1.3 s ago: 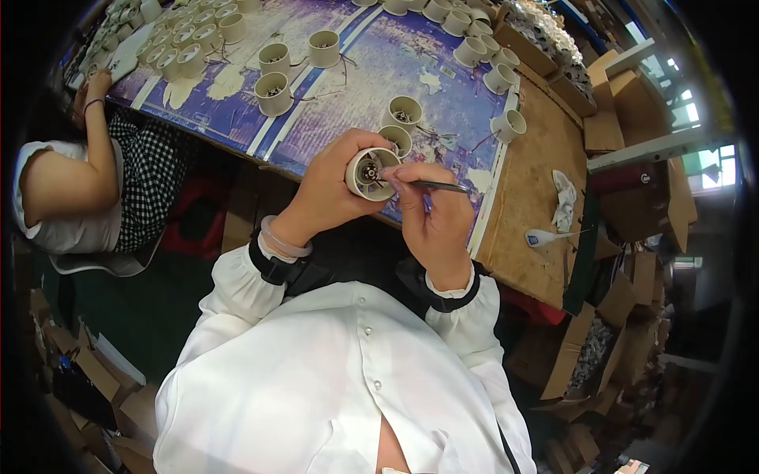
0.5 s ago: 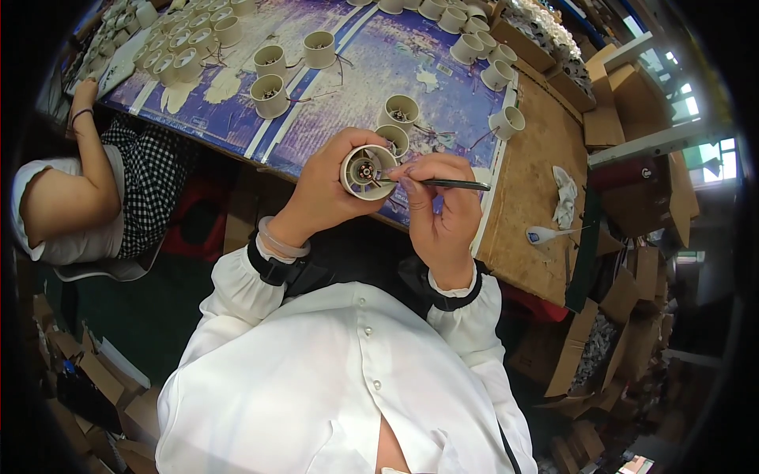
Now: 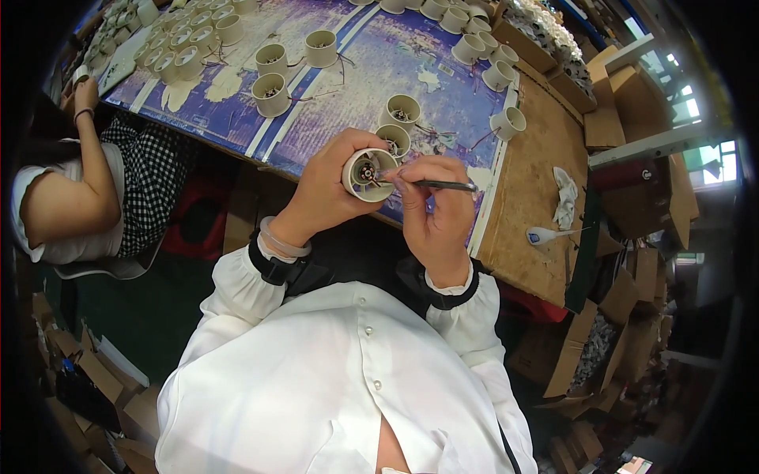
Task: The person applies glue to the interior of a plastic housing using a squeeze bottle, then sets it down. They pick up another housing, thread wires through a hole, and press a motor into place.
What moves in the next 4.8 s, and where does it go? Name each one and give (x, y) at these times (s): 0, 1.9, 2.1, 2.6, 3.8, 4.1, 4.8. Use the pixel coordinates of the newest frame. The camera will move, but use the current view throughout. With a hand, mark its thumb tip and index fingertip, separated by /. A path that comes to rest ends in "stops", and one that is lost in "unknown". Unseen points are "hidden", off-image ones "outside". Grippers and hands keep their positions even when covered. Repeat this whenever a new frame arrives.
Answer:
beige plastic housing with motor: (371, 175) (368, 170) (372, 186) (368, 164) (346, 115) (348, 117) (350, 124)
dark teal tweezers: (429, 184) (509, 178) (492, 163) (493, 169) stops
white glue squeeze bottle: (542, 236) (542, 236) (542, 236) (542, 236) (468, 178) (475, 188) (474, 193)
left hand: (385, 192)/(382, 147) (382, 190)/(379, 147) (380, 207)/(385, 167) (383, 188)/(386, 152) (363, 140)/(347, 97) (364, 141)/(349, 96) (367, 155)/(351, 99)
right hand: (395, 178)/(402, 175) (484, 164)/(484, 161) (494, 172)/(499, 166) (495, 238)/(499, 238) (466, 183)/(461, 164) (485, 192)/(471, 178) (481, 190)/(471, 181)

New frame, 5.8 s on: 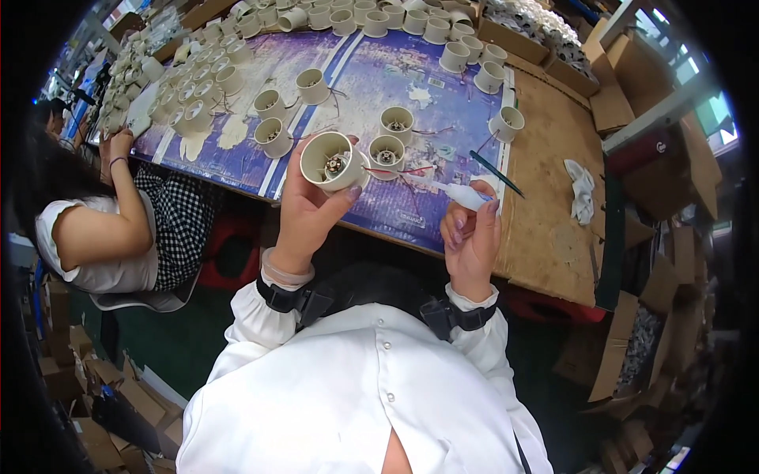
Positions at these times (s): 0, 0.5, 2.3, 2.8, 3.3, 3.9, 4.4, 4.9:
beige plastic housing with motor: (332, 162) (336, 169) hidden (364, 197) stops
white glue squeeze bottle: (471, 198) (463, 200) (464, 215) (467, 223) (467, 228) (468, 233) (466, 236) hidden
right hand: (496, 201)/(472, 185) (489, 200)/(465, 188) (481, 214)/(471, 202) (476, 227)/(476, 209) unknown

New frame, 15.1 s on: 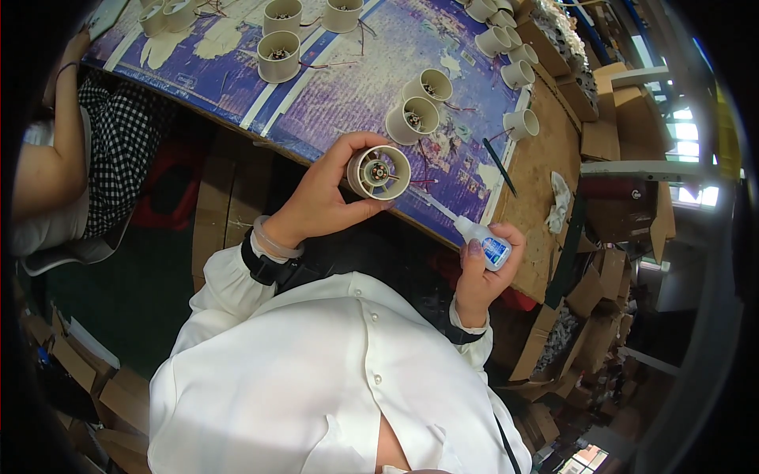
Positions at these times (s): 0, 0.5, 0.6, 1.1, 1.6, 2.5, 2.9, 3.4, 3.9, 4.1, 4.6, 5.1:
beige plastic housing with motor: (379, 172) (381, 173) (380, 173) (381, 173) (378, 169) (363, 149) (338, 105) stops
beige plastic housing with motor: (413, 120) (413, 120) (413, 120) (413, 120) (413, 120) (413, 120) (413, 120) (411, 125) (413, 128) (408, 128) (408, 133) (408, 138)
white glue squeeze bottle: (484, 243) (484, 244) (484, 244) (484, 241) (504, 233) (490, 215) (498, 206) (496, 208) (501, 215) (501, 220) (495, 222) (493, 222)
left hand: (384, 207)/(385, 144) (384, 206)/(385, 145) (384, 207)/(385, 144) (382, 206)/(384, 144) (381, 202)/(380, 142) (370, 181)/(367, 119) (346, 137)/(339, 64) (407, 146)/(415, 91) (425, 160)/(416, 99) (419, 162)/(407, 96) unknown
right hand: (466, 242)/(490, 229) (472, 239)/(493, 229) (471, 239)/(492, 229) (474, 237)/(495, 227) (505, 233)/(509, 218) (505, 219)/(494, 201) (514, 209)/(502, 192) (515, 210)/(502, 194) (516, 216)/(503, 200) (509, 216)/(503, 204) (494, 216)/(496, 207) unknown

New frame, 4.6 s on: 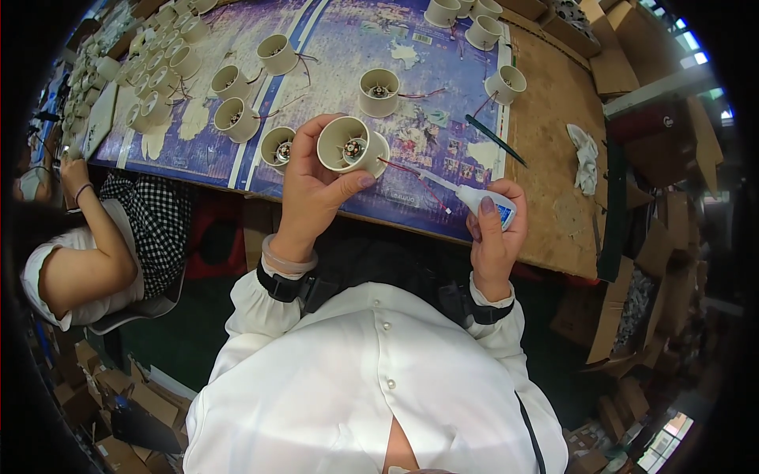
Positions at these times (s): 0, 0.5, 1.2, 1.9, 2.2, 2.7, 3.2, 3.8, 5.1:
beige plastic housing with motor: (352, 148) (355, 153) (357, 160) (359, 166) (357, 167) (354, 165) (356, 167) (341, 166) (341, 166)
beige plastic housing with motor: (378, 92) (378, 92) (378, 92) (378, 92) (378, 92) (378, 92) (378, 92) (378, 92) (365, 143)
white glue squeeze bottle: (489, 206) (488, 206) (487, 207) (489, 208) (489, 208) (491, 204) (519, 194) (520, 194) (499, 196)

